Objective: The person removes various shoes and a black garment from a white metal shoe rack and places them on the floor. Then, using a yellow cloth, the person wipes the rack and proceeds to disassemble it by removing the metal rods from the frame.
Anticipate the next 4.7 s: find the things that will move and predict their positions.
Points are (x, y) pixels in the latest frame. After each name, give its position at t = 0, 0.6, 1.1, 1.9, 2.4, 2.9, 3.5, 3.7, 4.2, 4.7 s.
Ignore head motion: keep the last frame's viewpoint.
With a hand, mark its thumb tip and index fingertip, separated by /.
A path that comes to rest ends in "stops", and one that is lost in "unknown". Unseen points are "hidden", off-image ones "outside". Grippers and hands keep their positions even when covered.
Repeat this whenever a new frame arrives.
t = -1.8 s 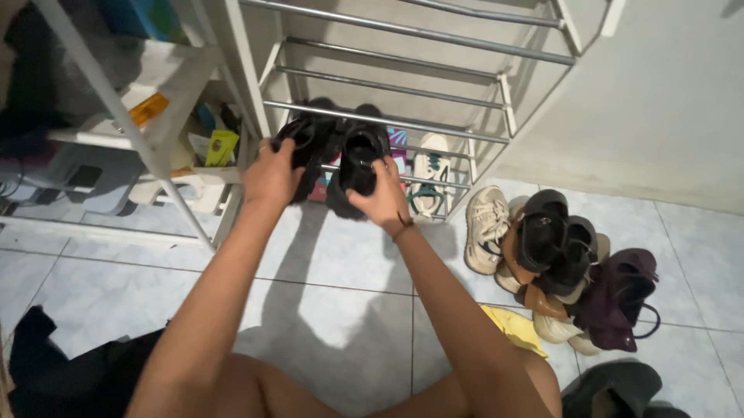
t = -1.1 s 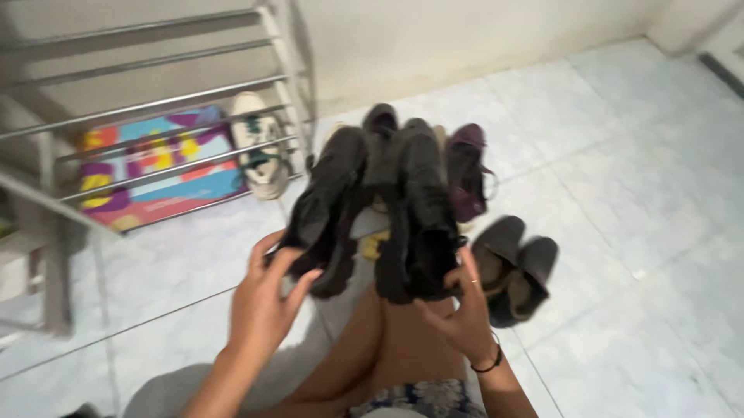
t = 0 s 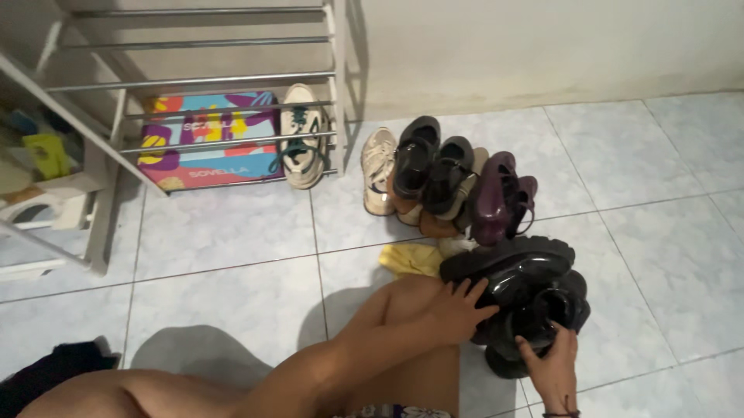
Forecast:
chunky black shoe: (508, 267) (502, 253) stops
chunky black shoe: (535, 325) (526, 287) stops
white sneaker with green laces: (302, 136) (302, 136) (289, 130) (330, 198) (331, 189) (410, 236) (629, 200) (589, 218) (599, 230) (583, 235)
white sneaker with green laces: hidden hidden hidden (304, 119) (306, 135) (306, 238) (585, 153) (572, 176) (546, 219) (546, 219)
left hand: (451, 331)/(468, 317) (335, 238)/(335, 223) (271, 189)/(268, 173) (316, 152)/(300, 134) (308, 185)/(298, 159) (305, 291)/(292, 261) (544, 206)/(556, 168) (555, 219)/(565, 180) (556, 231)/(568, 190) (386, 218)/(383, 177)
right hand: (519, 338)/(551, 321) (340, 204)/(343, 184) (294, 163)/(301, 148) (342, 238)/(347, 228) (343, 236)/(348, 225) (418, 297)/(428, 276) (627, 222)/(638, 220) (589, 221)/(610, 218) (594, 233)/(634, 221) (604, 227)/(642, 227)

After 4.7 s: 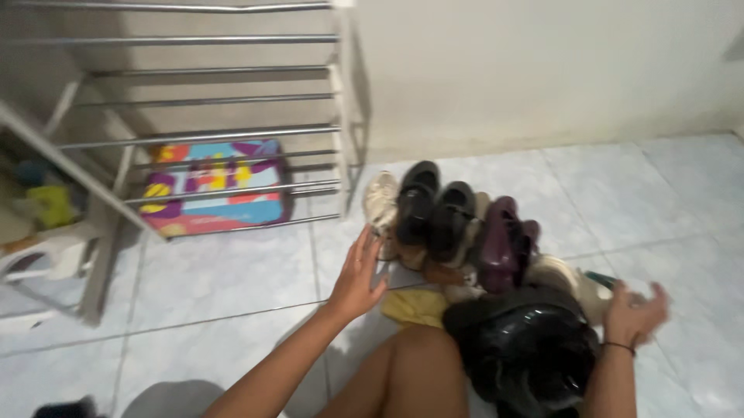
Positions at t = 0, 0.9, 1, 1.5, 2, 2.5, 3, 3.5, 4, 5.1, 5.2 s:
colorful Sovella shoebox: (216, 186) (235, 162) (235, 160) (236, 161) (255, 199) (177, 316) outside outside stops
yellow cloth: (415, 307) (415, 307) (415, 307) (415, 307) (415, 307) (415, 307) (415, 307) (407, 299) (409, 297) (182, 309) (185, 310)
white metal shoe rack: (209, 116) (209, 116) (209, 116) (209, 116) (209, 116) (209, 116) (209, 116) (209, 116) (219, 110) (211, 236) (204, 243)
left hand: (388, 273)/(385, 232) (180, 214)/(162, 202) (179, 212)/(166, 199) (168, 214)/(164, 215) (163, 229)/(162, 231) (75, 317)/(114, 332) outside (159, 231)/(140, 194) (211, 130)/(198, 125) (208, 301)/(194, 292) (195, 309)/(181, 291)
right hand: (617, 281)/(658, 282) (277, 163)/(295, 156) (277, 153)/(290, 153) (276, 152)/(272, 159) (290, 200)/(292, 201) (213, 308)/(224, 287) (97, 409)/(116, 376) (374, 287)/(375, 276) (415, 300)/(418, 297) (224, 306)/(217, 286) (207, 309)/(197, 290)

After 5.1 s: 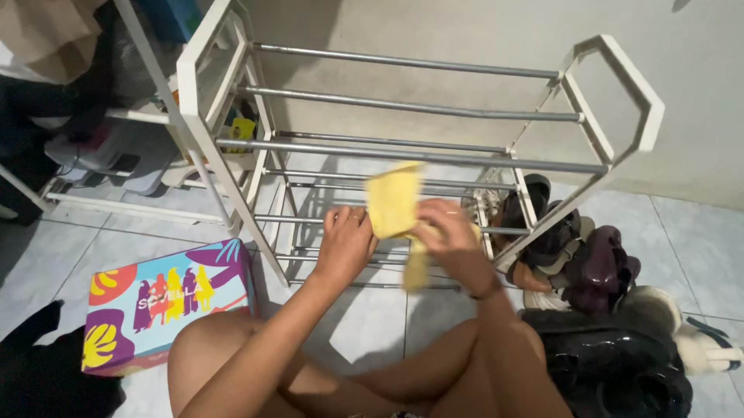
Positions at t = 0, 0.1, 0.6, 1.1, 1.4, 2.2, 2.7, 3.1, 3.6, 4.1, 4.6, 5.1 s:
yellow cloth: (401, 215) (393, 219) (410, 214) (359, 123) (365, 136) (370, 139) (337, 119) (347, 137) (356, 122) (359, 138) (447, 142) (364, 341)
white metal shoe rack: (401, 180) (399, 182) (391, 178) (394, 187) (389, 187) (399, 189) (401, 170) (407, 174) (402, 172) (398, 173) (397, 173) (385, 155)
left hand: (380, 230)/(372, 220) (372, 232)/(367, 215) (355, 230)/(350, 213) (234, 100)/(186, 55) (214, 101)/(190, 63) (220, 106)/(193, 61) outside (214, 8)/(255, 53) (224, 13)/(254, 61) (228, 24)/(252, 68) (207, 22)/(246, 50) (154, 113)/(235, 107)
right hand: (410, 229)/(411, 212) (395, 229)/(393, 212) (420, 214)/(425, 209) (243, 153)/(251, 133) (243, 159)/(263, 151) (257, 167)/(274, 153) (280, 83)/(279, 78) (278, 93)/(283, 90) (274, 83)/(284, 76) (280, 89)/(289, 91) (459, 67)/(454, 88) (341, 334)/(338, 309)

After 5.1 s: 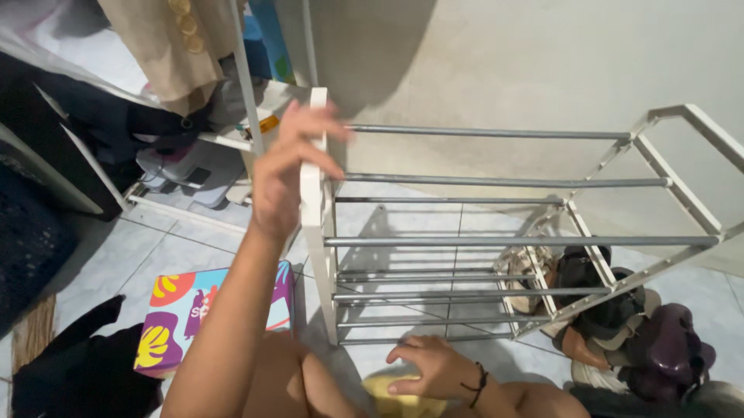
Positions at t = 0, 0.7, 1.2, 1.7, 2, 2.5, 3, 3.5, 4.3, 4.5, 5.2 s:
white metal shoe rack: (477, 238) (488, 230) (485, 231) (463, 228) (450, 232) (447, 233) (438, 234) (432, 234) (432, 232) (429, 224) (420, 224)
metal rod: (517, 242) (536, 235) (514, 244) (516, 236) (485, 236) (475, 244) (474, 247) (459, 273) (419, 237) (416, 238) (408, 228)
left hand: (275, 183)/(334, 171) (335, 244)/(331, 212) (324, 248)/(328, 228) (325, 250)/(340, 232) (382, 271)/(392, 241) (484, 254)/(464, 242) (478, 255)/(451, 264) (462, 266)/(430, 288) (598, 222)/(556, 232) (588, 219)/(546, 229) (577, 218)/(543, 225)
right hand: (387, 392)/(385, 362) (352, 264)/(363, 258) (357, 290)/(370, 271) (391, 279)/(406, 257) (553, 242)/(554, 212) (733, 176)/outside (719, 173)/(731, 143) (703, 168)/(716, 140) (688, 172)/(703, 141) (680, 172)/(696, 140) (662, 174)/(681, 144)

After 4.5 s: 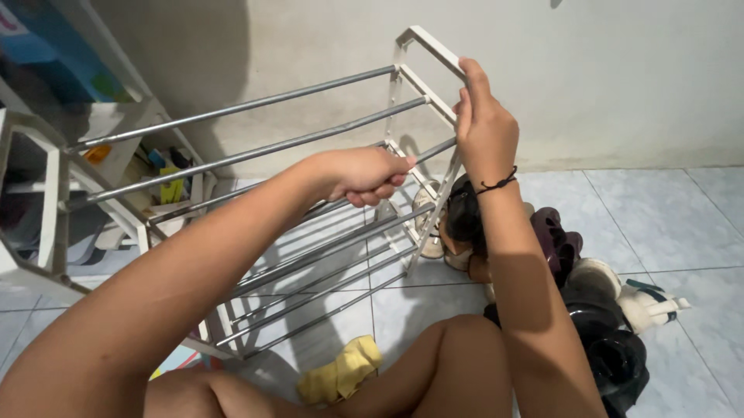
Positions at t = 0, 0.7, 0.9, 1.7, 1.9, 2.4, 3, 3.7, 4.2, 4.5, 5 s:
white metal shoe rack: (285, 207) (278, 210) (282, 212) (270, 211) (277, 212) (278, 216) (280, 214) (270, 221) (285, 208) stops
metal rod: (267, 226) (252, 220) (249, 217) (264, 324) (301, 327) (318, 333) (319, 334) (321, 340) stops
metal rod: (250, 153) (250, 153) (250, 153) (250, 153) (250, 153) (250, 153) (250, 153) (250, 153) (239, 142) (246, 142) (251, 144)
left hand: (416, 159)/(391, 178) (405, 161)/(385, 175) (417, 159)/(410, 148) (440, 304)/(435, 299) (413, 314)/(414, 308) (405, 314)/(409, 310) (396, 315)/(398, 308) (285, 348)/(290, 338) outside/(2, 180) (68, 275)/(71, 214) (83, 281)/(80, 222)
right hand: (466, 94)/(466, 61) (454, 100)/(459, 68) (460, 92)/(459, 70) (463, 87)/(458, 67) (475, 89)/(480, 65) (478, 92)/(488, 62) (489, 91)/(499, 64) (380, 113)/(380, 86) (54, 203)/(39, 184) (80, 195)/(69, 185) (84, 200)/(57, 186)

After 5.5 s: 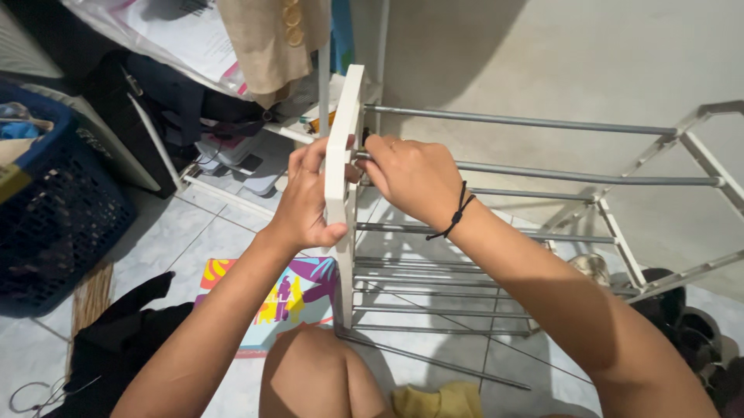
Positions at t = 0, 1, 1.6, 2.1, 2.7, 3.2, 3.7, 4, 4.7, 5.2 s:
white metal shoe rack: (494, 232) (495, 230) (485, 219) (462, 223) (446, 226) (449, 227) (449, 227) (457, 232) (478, 244) (475, 246)
metal rod: (537, 174) (529, 163) (505, 156) (479, 145) (452, 143) (453, 142) (456, 137) (466, 154) (473, 176) (493, 300)
left hand: (348, 230)/(352, 178) (355, 227)/(354, 183) (419, 307)/(402, 278) (642, 187)/(676, 159) (659, 173)/(669, 161) (659, 172)/(672, 160) (679, 173)/(649, 175) (697, 212)/(693, 201) (693, 231)/(712, 220) outside
right hand: (362, 163)/(369, 153) (363, 152)/(361, 150) (426, 166)/(428, 145) outside outside/(735, 184) outside/(741, 185) outside outside outside outside

